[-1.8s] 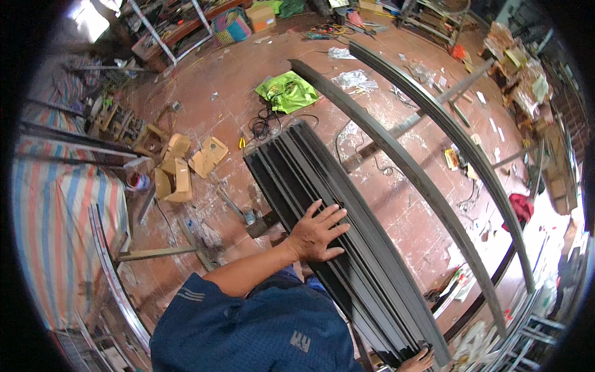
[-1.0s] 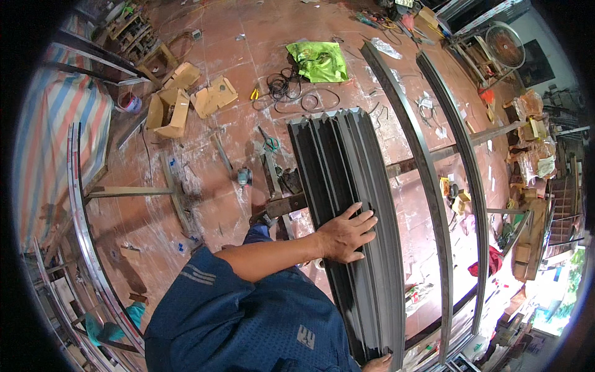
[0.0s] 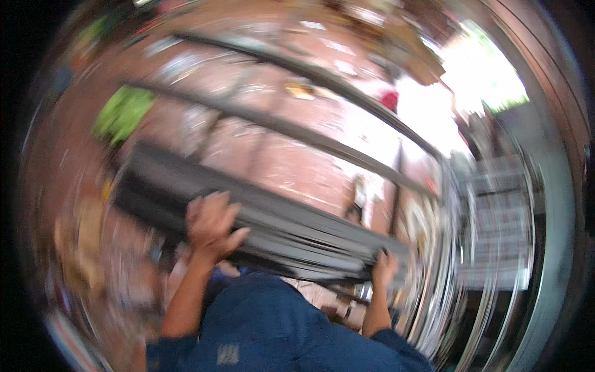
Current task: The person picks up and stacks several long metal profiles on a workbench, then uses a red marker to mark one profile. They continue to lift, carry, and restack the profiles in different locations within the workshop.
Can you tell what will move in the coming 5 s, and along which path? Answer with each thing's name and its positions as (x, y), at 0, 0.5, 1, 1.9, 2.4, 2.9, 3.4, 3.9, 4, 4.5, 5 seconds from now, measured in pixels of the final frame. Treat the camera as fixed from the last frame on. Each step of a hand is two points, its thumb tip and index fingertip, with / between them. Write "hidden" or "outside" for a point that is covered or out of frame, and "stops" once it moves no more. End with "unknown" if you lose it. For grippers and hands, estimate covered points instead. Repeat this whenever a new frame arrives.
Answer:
bunch of dark grey metal profiles: (265, 242) (299, 248) (309, 248) (315, 258) (314, 259) (314, 262) (311, 260) (310, 257) (313, 255) (315, 256) (324, 259)
left hand: (246, 233)/(234, 207) (216, 218)/(203, 195) (221, 218)/(214, 197) (208, 215)/(201, 196) (208, 219)/(201, 197) (210, 222)/(206, 198) (203, 219)/(196, 191) (193, 204)/(189, 200) (203, 214)/(200, 207) (203, 213)/(201, 204) (240, 244)/(252, 222)
right hand: (378, 255)/(385, 251) (372, 252)/(382, 250) (371, 249)/(382, 248) (392, 277)/(399, 277) (393, 279)/(399, 279) (394, 279)/(400, 278) stops

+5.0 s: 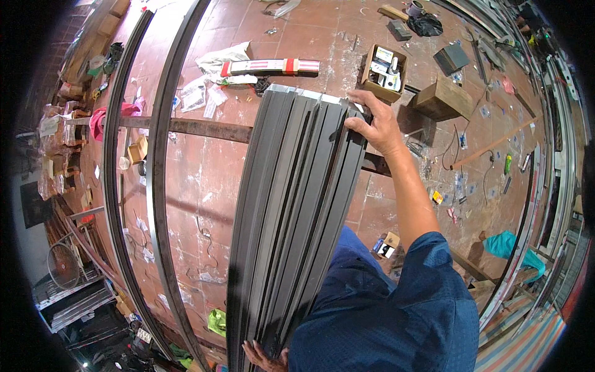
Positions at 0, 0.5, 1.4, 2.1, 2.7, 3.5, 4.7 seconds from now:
bunch of dark grey metal profiles: (304, 225) (306, 224) (269, 345) (262, 322) (261, 342) (254, 326) (245, 295)
left hand: (275, 347)/(255, 341) (286, 343)/(256, 337) (292, 335)/(256, 333) outside outside outside/(261, 369) (263, 368)/(260, 361)
right hand: (345, 121)/(351, 98) (350, 114)/(352, 102) (272, 311)/(242, 277) (284, 324)/(247, 314) (279, 321)/(242, 311) stops

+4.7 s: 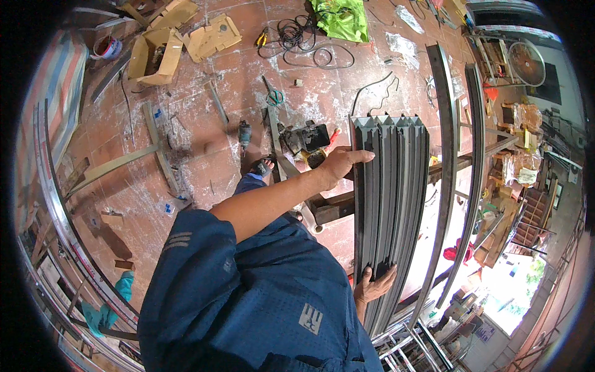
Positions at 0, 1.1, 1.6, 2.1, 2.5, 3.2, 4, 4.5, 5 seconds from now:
grey metal profile with label strip: (419, 210) (419, 210) (419, 210) (419, 210) (402, 260) (395, 246) (402, 239) (399, 230) (399, 231)
grey metal profile with drilled hole: (404, 211) (404, 211) (404, 211) (404, 211) (404, 211) (404, 211) (388, 280) (388, 276) (386, 266)
bunch of dark grey metal profiles: (377, 216) (369, 221) (358, 225) (329, 241) stops
left hand: (371, 156)/(372, 159) (366, 155)/(367, 161) (353, 146)/(356, 148) (303, 116)/(299, 113) (403, 229)/(417, 217) (403, 225)/(415, 224) (417, 228)/(420, 216) (415, 224)/(421, 212) (420, 232)/(424, 223)
right hand: (368, 267)/(395, 266) (365, 269)/(393, 269) (360, 264)/(390, 264) (367, 281)/(387, 283) (380, 282)/(398, 286) (404, 268)/(397, 266) (380, 297)/(383, 296) stops

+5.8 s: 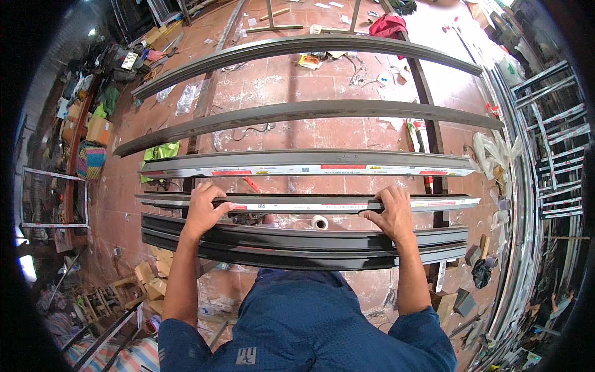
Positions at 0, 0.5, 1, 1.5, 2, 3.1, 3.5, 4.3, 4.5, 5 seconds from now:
grey metal profile with drilled hole: (309, 203) (306, 194) (299, 190) (299, 184) (285, 171) stops
bunch of dark grey metal profiles: (305, 249) (305, 249) (293, 247) (293, 245) (294, 247) (283, 238) (279, 224) (253, 212) (252, 213) (242, 221)
left hand: (233, 209)/(222, 197) (239, 211)/(226, 205) (201, 219)/(195, 218) (218, 230)/(205, 220) (215, 231)/(206, 222) (217, 226)/(209, 216) (224, 222)/(213, 214) (191, 276)/(194, 278) (208, 295)/(211, 298) (204, 297)/(208, 300)
right hand: (364, 216)/(380, 201) (370, 208)/(377, 203) (370, 206)/(378, 202) (373, 201)/(380, 199) (347, 232)/(356, 218) (334, 235)/(349, 224) (339, 226)/(350, 211) (240, 235)/(246, 203) (242, 235)/(247, 204) (239, 239)/(242, 209)

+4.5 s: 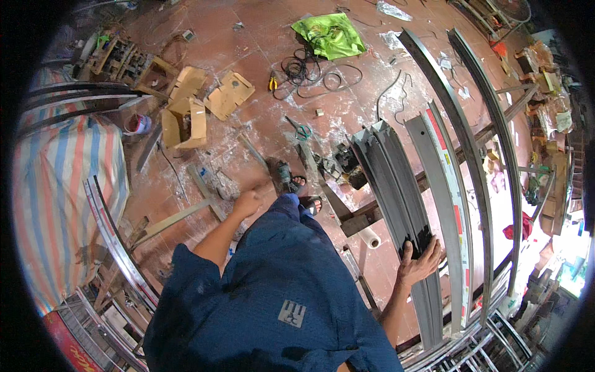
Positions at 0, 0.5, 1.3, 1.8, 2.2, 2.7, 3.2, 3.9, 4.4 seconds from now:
black plastic container: (346, 158) (346, 158) (346, 158) (346, 158) (347, 159) (321, 154) (321, 149) (324, 130) (324, 130)
small metal fitting: hidden hidden hidden hidden hidden hidden hidden (292, 138) (287, 109)
left hand: (264, 200)/(259, 201) (258, 196)/(254, 198) (267, 118)/(263, 116) (278, 132)/(276, 139) (283, 136)/(281, 142) (284, 137)/(280, 145) (284, 140)/(281, 148) (290, 134)/(291, 138) (285, 106)/(287, 105)
right hand: (408, 242)/(437, 236) (403, 240)/(432, 234) (295, 139)/(298, 137) (331, 161)/(330, 165) (340, 163)/(342, 166) (316, 153)/(320, 155) (316, 150)/(318, 153) (301, 140)/(298, 140) (294, 112)/(289, 113)

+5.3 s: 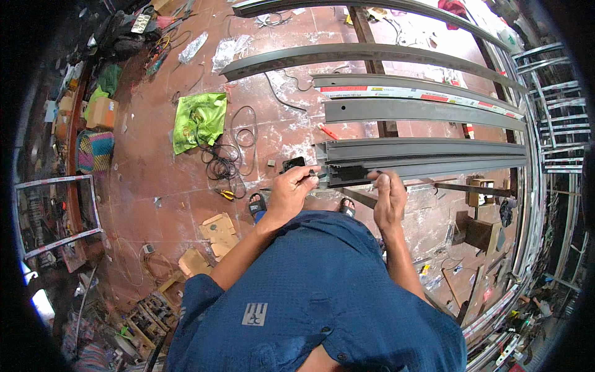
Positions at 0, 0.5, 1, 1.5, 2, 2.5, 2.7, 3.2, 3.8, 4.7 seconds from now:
small metal fitting: (314, 173) (315, 165) (322, 161) (318, 166) (324, 165) (332, 165) hidden hidden hidden hidden
small metal fitting: (372, 177) hidden hidden hidden hidden hidden hidden (334, 195) (332, 184) (325, 173)
left hand: (315, 179)/(318, 170) (315, 175)/(319, 161) (319, 163)/(314, 160) (315, 168)/(313, 164) (320, 169)/(319, 164) (328, 168)/(328, 163) (326, 173)/(328, 164) (332, 200)/(338, 183) (321, 181)/(324, 184) (320, 175)/(323, 166)
right hand: (379, 176)/(374, 178) (373, 160)/(378, 163) (373, 160)/(377, 162) (373, 160)/(378, 162) (374, 160)/(378, 159) (374, 159)/(379, 160) (376, 161)/(377, 161) (340, 188)/(333, 213) (350, 170)/(331, 193) (350, 168)/(356, 167)

